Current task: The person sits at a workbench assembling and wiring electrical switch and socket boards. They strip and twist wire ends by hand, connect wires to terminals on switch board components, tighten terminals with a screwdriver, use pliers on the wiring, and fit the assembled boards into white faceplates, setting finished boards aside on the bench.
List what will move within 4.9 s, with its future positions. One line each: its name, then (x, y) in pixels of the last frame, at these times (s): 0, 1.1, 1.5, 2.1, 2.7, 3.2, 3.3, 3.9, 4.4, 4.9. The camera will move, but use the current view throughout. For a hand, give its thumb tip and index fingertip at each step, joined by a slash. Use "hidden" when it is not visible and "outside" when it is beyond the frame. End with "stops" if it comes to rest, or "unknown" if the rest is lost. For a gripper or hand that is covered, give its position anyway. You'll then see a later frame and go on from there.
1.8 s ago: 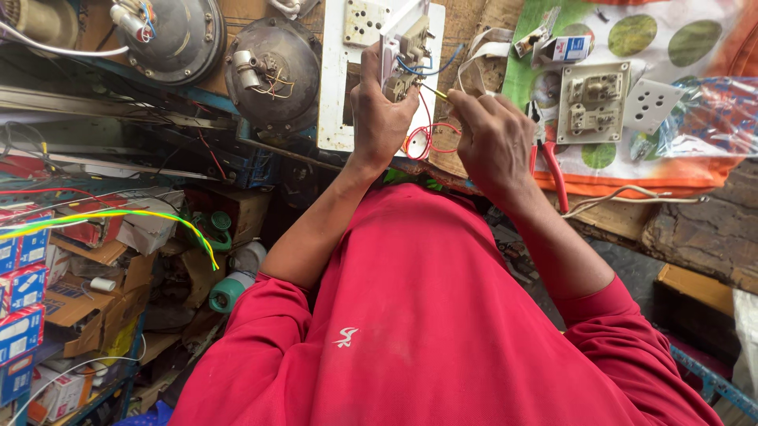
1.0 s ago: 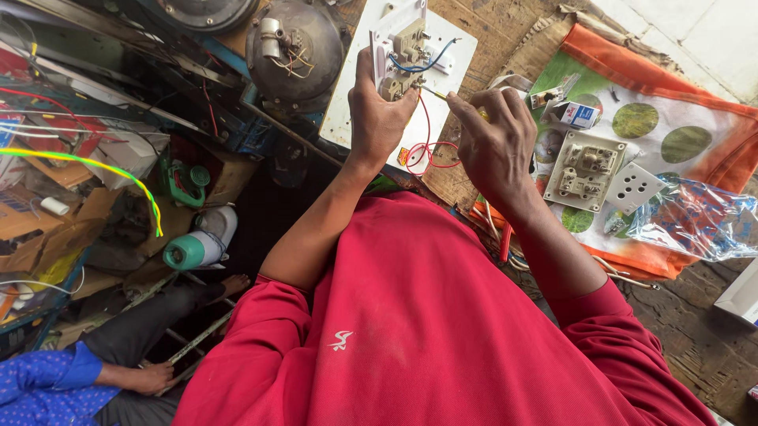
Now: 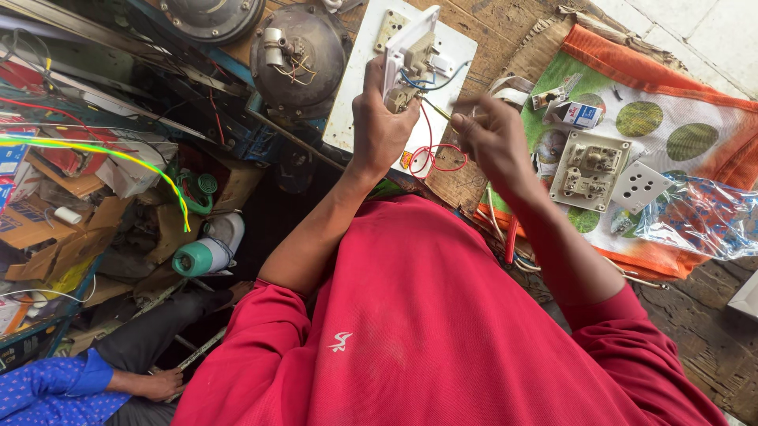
white switch-socket module with wires: (410, 59) (416, 70) (427, 66) (393, 61) (411, 76) (408, 76) (397, 73) (410, 100) (402, 107) (433, 96)
yellow screwdriver: (451, 118) (446, 124) (452, 119) (473, 106) (456, 125) (468, 115) (478, 109) (496, 100) (482, 96) (487, 98)
coil of thin red wire: (435, 155) (434, 155) (428, 158) (440, 148) (426, 154) (430, 153) (425, 149) (464, 129) (461, 134) (471, 147)
left hand: (417, 97)/(399, 55) (416, 108)/(401, 69) (427, 104)/(413, 64) (417, 98)/(390, 57) (431, 114)/(410, 71) (426, 114)/(406, 70) (418, 108)/(396, 67) (409, 134)/(409, 87) (403, 117)/(396, 83) (455, 123)/(452, 107)
right hand: (453, 120)/(457, 106) (448, 124)/(443, 136) (457, 123)/(464, 121) (460, 113)/(459, 111) (433, 123)/(434, 102) (437, 116)/(442, 106) (437, 122)/(446, 115) (459, 103)/(458, 91) (452, 106)/(452, 103) (457, 116)/(457, 115)

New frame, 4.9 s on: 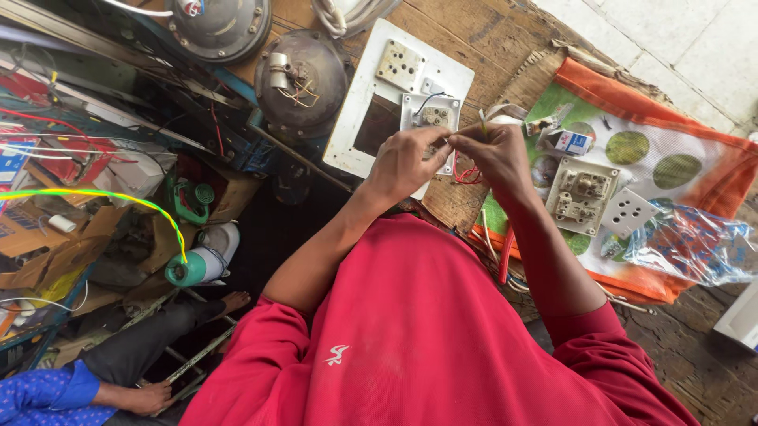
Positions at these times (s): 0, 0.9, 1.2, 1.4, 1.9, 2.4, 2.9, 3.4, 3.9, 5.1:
white switch-socket module with wires: (431, 121) (440, 131) (440, 127) (440, 127) (440, 127) (438, 127) (434, 127) (432, 127) (424, 140) (430, 143)
yellow screwdriver: (483, 124) (539, 146) stops
red-handled pliers: (507, 251) (528, 222) (491, 192) (481, 185) (485, 173) (483, 177) (480, 178) (479, 179) (477, 171) (516, 185)
coil of thin red wire: (467, 169) (484, 143) (485, 143) (486, 141) (486, 145) (492, 146) stops
left hand: (452, 147)/(449, 131) (453, 142)/(450, 139) (456, 142)/(453, 140) (457, 143)/(455, 140) (458, 146)/(457, 144) (456, 144)/(449, 145) (460, 150)/(455, 148) (459, 152)/(452, 149) (468, 169)/(453, 157) (429, 170)/(435, 158)
right hand: (454, 139)/(454, 138) (506, 251)/(514, 248) (477, 236)/(484, 228) (470, 227)/(476, 219) (469, 214)/(476, 209) (461, 219)/(466, 204) (466, 222)/(472, 210) (464, 219)/(472, 211) (472, 231)/(470, 201) (463, 160)/(472, 147)

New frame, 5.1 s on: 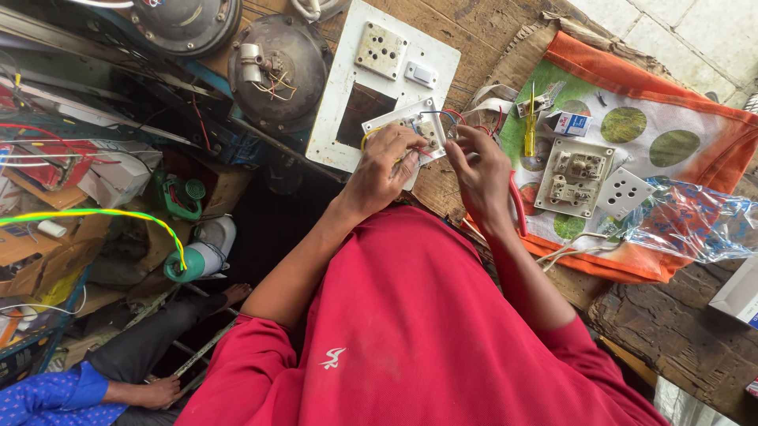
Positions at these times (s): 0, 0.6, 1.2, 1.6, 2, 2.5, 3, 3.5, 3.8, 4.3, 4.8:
white switch-socket module with wires: (415, 128) (429, 144) (433, 147) (432, 143) (433, 143) (433, 139) (432, 141) (435, 148) (435, 148) (439, 149) (443, 155)
left hand: (415, 157)/(421, 144) (433, 149)/(435, 139) (432, 155)/(434, 146) (439, 167)/(446, 157) (443, 175)/(448, 163) (455, 163)/(460, 152) (455, 167)/(463, 154) (454, 165)/(457, 153) (454, 163)/(458, 151) (455, 162)/(459, 150) (458, 156)/(464, 145)
right hand: (451, 143)/(460, 129) (452, 150)/(453, 141) (448, 174)/(451, 165) (460, 171)/(454, 167) (472, 164)/(460, 169) (469, 165)/(462, 170) (466, 170)/(461, 174) (469, 174)/(476, 167) (458, 175)/(465, 168) (472, 173)/(459, 180) (465, 166)/(468, 155)

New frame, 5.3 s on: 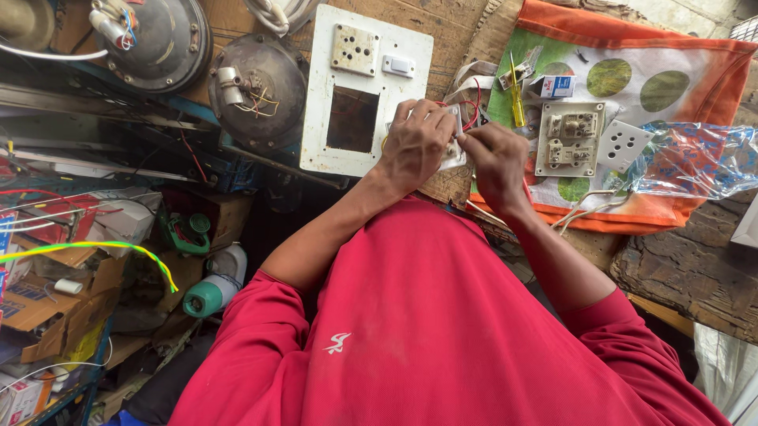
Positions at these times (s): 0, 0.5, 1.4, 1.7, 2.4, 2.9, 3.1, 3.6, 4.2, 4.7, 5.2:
white switch-socket module with wires: (448, 144) (438, 137) (441, 139) (433, 135) (394, 84) (386, 99) (386, 99) (390, 101) stops
red-handled pliers: (525, 187) (525, 187) (519, 167) (501, 140) (465, 152) (463, 128) (454, 115) (436, 131) (445, 126) (437, 133) (453, 131)
left hand: (449, 131)/(447, 125) (431, 119)/(432, 122) (440, 123)/(444, 117) (433, 117)/(437, 116) (417, 89)/(417, 93) (372, 86)/(377, 91) (377, 84)/(379, 91) (377, 84)/(379, 92) (375, 87)/(381, 96) (378, 89)/(380, 97) (381, 92)/(384, 97)
right hand: (464, 135)/(464, 136) (488, 189)/(516, 180) (524, 196)/(517, 179) (519, 167)/(527, 148) (472, 183)/(465, 193) (467, 163)/(457, 145) (474, 144)/(462, 124) (442, 160)/(442, 166) (467, 156)/(454, 138) (450, 166)/(441, 151) (462, 158)/(456, 141)

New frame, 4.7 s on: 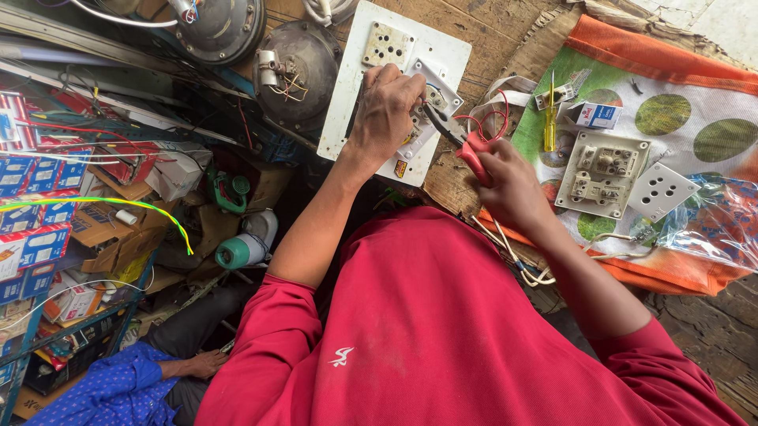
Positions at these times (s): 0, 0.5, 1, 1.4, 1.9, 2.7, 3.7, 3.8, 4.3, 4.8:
white switch-socket module with wires: (428, 108) (429, 108) (428, 109) (427, 108) (430, 119) (439, 127) (377, 105) (376, 103) (381, 108) (382, 105)
yellow screwdriver: (550, 118) (550, 118) (550, 118) (550, 118) (550, 118) (550, 118) (549, 114) (557, 107) (477, 126) (473, 124)
red-handled pliers: (465, 144) (480, 145) (471, 140) (477, 158) (486, 148) (486, 163) stops
left hand: (416, 92)/(416, 100) (419, 95)/(420, 100) (422, 94)/(421, 103) (423, 95)/(422, 100) (423, 105)/(425, 108) (432, 109)/(432, 108) (314, 91)/(370, 59) (311, 89)/(367, 56) (314, 89)/(397, 61) (315, 89)/(379, 56)
right hand: (476, 179)/(471, 163) (490, 174)/(487, 156) (483, 173)/(481, 157) (480, 203)/(474, 186) (473, 161)/(484, 139) (474, 122)/(459, 114) (552, 125)/(556, 109) (564, 119)/(557, 108) (475, 129)/(509, 118) (465, 125)/(490, 126)

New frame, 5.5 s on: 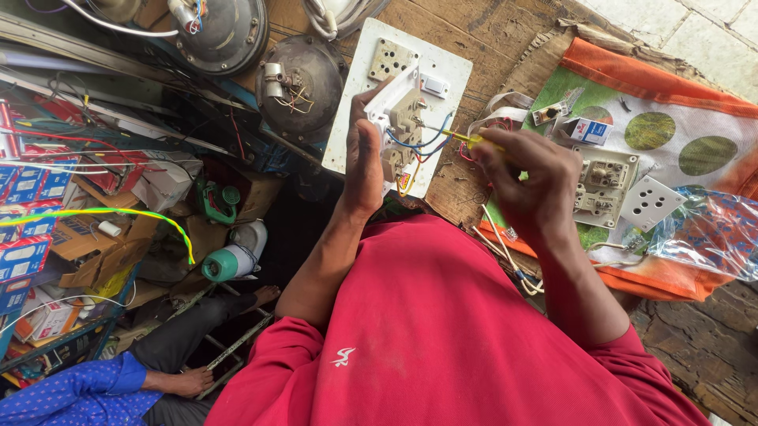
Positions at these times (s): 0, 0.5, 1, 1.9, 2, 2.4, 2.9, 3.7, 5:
white switch-socket module with wires: (398, 121) (396, 123) (396, 125) (392, 128) (388, 128) (391, 129) (390, 134) stops
yellow screwdriver: (476, 140) (485, 142) (490, 141) (511, 138) (548, 141) (481, 149) (468, 151) (463, 149) (500, 146)
left hand: (360, 126)/(389, 87) (352, 124)/(383, 89) (355, 139)/(383, 91) (356, 153)/(379, 103) (349, 147)/(373, 100) (351, 149)/(377, 95) (330, 134)/(389, 91) (336, 137)/(395, 94) (338, 126)/(399, 95)
right hand: (478, 148)/(484, 133) (480, 145)/(511, 124) (491, 152)/(515, 142) (512, 138)/(556, 107) (543, 143)/(577, 123) (439, 141)/(446, 136) (427, 151)/(428, 148) (426, 143)/(424, 140) (496, 149)/(534, 146)

